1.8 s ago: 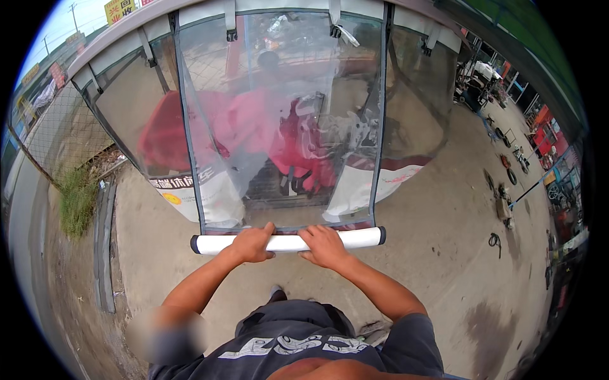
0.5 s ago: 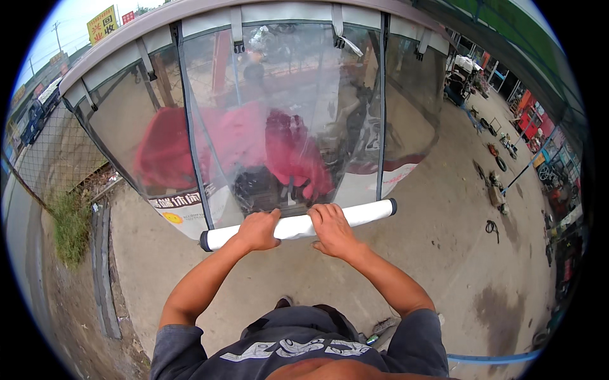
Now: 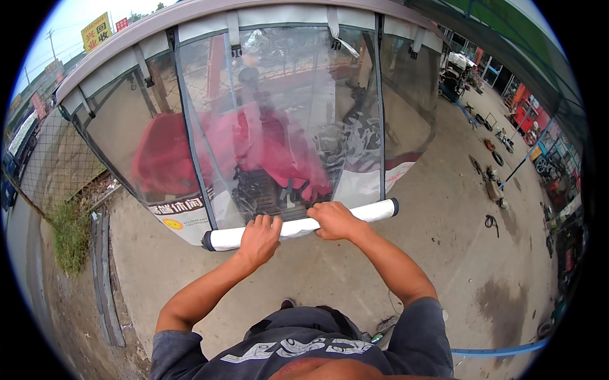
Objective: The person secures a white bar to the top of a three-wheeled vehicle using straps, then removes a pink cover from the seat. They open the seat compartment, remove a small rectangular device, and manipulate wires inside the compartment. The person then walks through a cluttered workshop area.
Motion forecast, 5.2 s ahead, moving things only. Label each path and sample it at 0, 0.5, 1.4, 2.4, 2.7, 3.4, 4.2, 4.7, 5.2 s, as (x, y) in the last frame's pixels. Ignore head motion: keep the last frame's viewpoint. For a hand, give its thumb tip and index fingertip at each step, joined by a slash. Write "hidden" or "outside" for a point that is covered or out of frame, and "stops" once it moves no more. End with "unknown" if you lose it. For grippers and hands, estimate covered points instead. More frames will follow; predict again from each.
clear plastic door curtain with white roll: (300, 227) (297, 215) (296, 201) (294, 179) (294, 169) (290, 147) (290, 123) (291, 109) (292, 96)
left hand: (275, 242)/(275, 224) (275, 235)/(272, 211) (267, 212)/(273, 194) (259, 192)/(265, 174) (262, 184)/(263, 162) (263, 164)/(260, 139) (258, 135)/(260, 110) (266, 121)/(268, 93) (267, 110)/(267, 83)
right hand: (321, 229)/(316, 218) (323, 217)/(310, 195) (320, 205)/(314, 191) (316, 185)/(307, 168) (321, 172)/(317, 149) (320, 154)/(312, 132) (322, 130)/(314, 106) (325, 114)/(317, 100) (334, 102)/(327, 85)

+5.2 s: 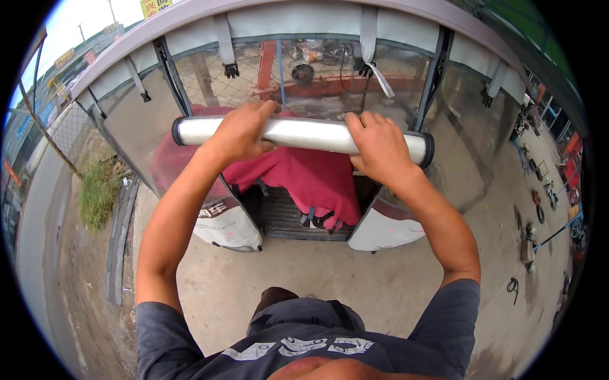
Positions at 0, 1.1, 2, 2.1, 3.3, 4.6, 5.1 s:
clear plastic door curtain with white roll: (304, 133) (300, 97) (296, 89) (295, 89) (291, 81) (300, 64) (295, 49)
left hand: (271, 146)/(275, 110) (276, 111)/(286, 79) (273, 94)/(282, 71) (272, 93)/(281, 71) (278, 81)/(288, 67) (283, 72)/(290, 43) (278, 61)/(293, 26)
right hand: (362, 148)/(356, 123) (359, 114)/(351, 80) (351, 96)/(353, 68) (350, 92)/(357, 66) (259, 46)/(259, 39) (331, 72)/(324, 51) (325, 51)/(313, 27)

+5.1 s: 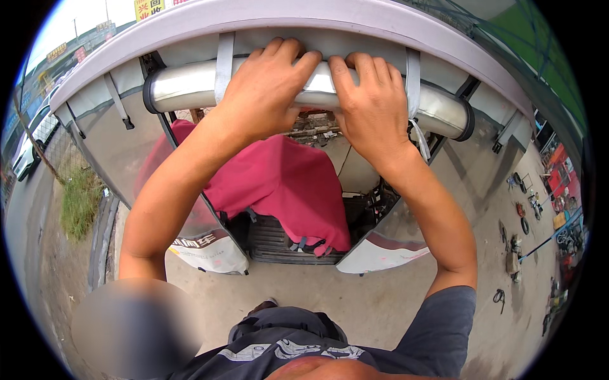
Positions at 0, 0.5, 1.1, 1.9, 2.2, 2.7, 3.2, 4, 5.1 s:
clear plastic door curtain with white roll: (314, 85) (312, 69) (296, 54) (288, 53) (287, 54) (279, 46) (281, 44) (282, 44) (278, 46)
gray strap with black buckle: (224, 71) (224, 71) (224, 71) (224, 71) (224, 71) (211, 61) (231, 60) (243, 59) (248, 58)
left hand: (291, 97)/(316, 57) (290, 79)/(296, 47) (309, 98)/(306, 104) (202, 91)/(220, 62) (206, 62)/(224, 55) (217, 61)/(231, 56) (229, 76)/(236, 68) (228, 79)/(239, 74) (229, 75)/(234, 67)
right hand: (348, 91)/(341, 63) (335, 84)/(336, 50) (339, 65)/(350, 41) (335, 64)/(359, 79) (302, 71)/(324, 82) (230, 82)/(238, 80) (247, 90)/(251, 86) (249, 84)/(248, 79) (248, 77)/(246, 71)

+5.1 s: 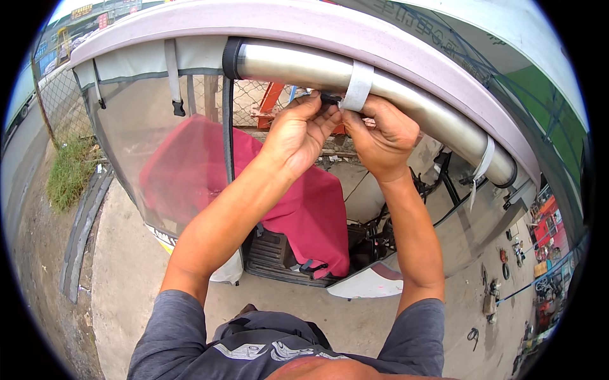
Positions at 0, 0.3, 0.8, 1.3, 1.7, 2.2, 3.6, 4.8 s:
clear plastic door curtain with white roll: (383, 87) (382, 88) (387, 95) (392, 102) (388, 91) (401, 108) (406, 108) (392, 106)
gray strap with black buckle: (357, 89) (353, 88) (337, 88) (320, 82) (295, 71) stops
gray strap with black buckle: (485, 160) (485, 160) (485, 160) (485, 160) (485, 160) (473, 153) (464, 146) (465, 138)
left hand: (317, 94)/(320, 87) (319, 91)/(324, 85) (315, 95)/(327, 91) (415, 148)/(412, 130) (442, 139)/(435, 141) (454, 149)/(441, 138) (445, 146)/(448, 143) (437, 145)/(441, 149)
right hand: (348, 108)/(353, 103) (346, 109)/(350, 104) (339, 115)/(342, 109) (336, 110)/(335, 105) (418, 178)/(417, 163) (473, 177)/(478, 174) (466, 177)/(463, 172) (468, 164)/(466, 160)

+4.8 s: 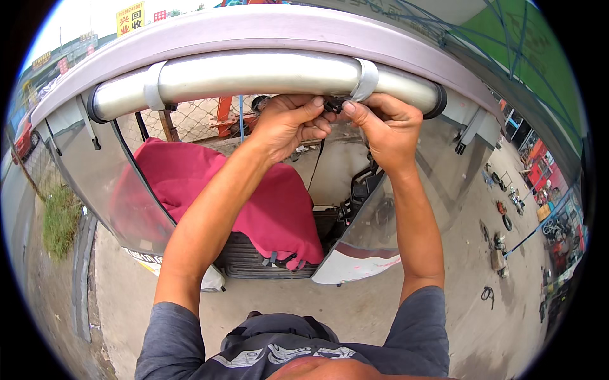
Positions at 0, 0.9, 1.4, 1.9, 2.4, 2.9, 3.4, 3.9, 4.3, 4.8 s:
gray strap with black buckle: (365, 82) (361, 82) (357, 82) (354, 93) hidden hidden hidden (419, 101) stops
pink fabric cover: (243, 204) (243, 204) (243, 204) (243, 204) (243, 204) (243, 204) (263, 179) (230, 154) (180, 156) (162, 157)
left hand: (317, 99)/(328, 102) (325, 98)/(331, 99) (323, 100)/(331, 102) (263, 145)/(272, 140) (234, 268)/(237, 271) (263, 248)/(259, 253) (259, 238)/(255, 245) (261, 185)/(264, 189) (217, 183)/(223, 183) (198, 179)/(202, 177)
right hand: (351, 105)/(350, 102) (348, 107)/(351, 111) (343, 113)/(351, 114) (351, 132)/(354, 121) (312, 273)/(310, 275) (352, 322)/(350, 323) outside (310, 281)/(297, 290) (302, 187)/(290, 190) (214, 131)/(211, 137)

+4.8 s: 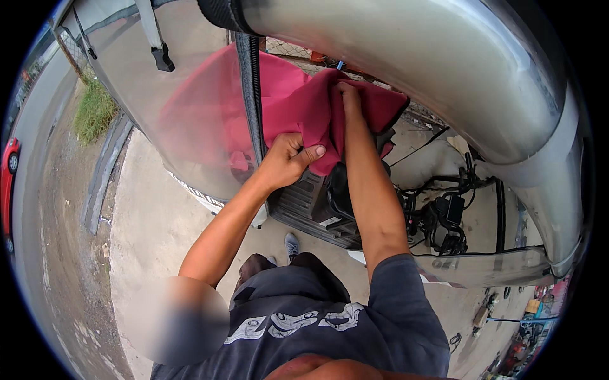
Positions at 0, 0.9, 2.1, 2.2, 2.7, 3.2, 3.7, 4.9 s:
pink fabric cover: (285, 104) (204, 121) (230, 118) stops
black padded seat with backrest and armrests: (343, 190) (343, 190) (343, 190) (343, 190) (343, 190) (389, 168) (378, 173) (370, 177)
left hand: (323, 150)/(326, 145) (233, 131)/(233, 142) (315, 170)/(311, 172) (316, 171)/(312, 173) (351, 158)/(334, 136) (351, 154)/(345, 133) (347, 156)/(345, 134) (330, 187)/(317, 189)
right hand: (342, 74)/(333, 78) (276, 102)/(280, 98) (360, 267)/(358, 264) (361, 266)/(359, 263) (370, 244)/(369, 242) (383, 219)/(377, 226) (382, 211)/(372, 220) (379, 213)/(371, 219)

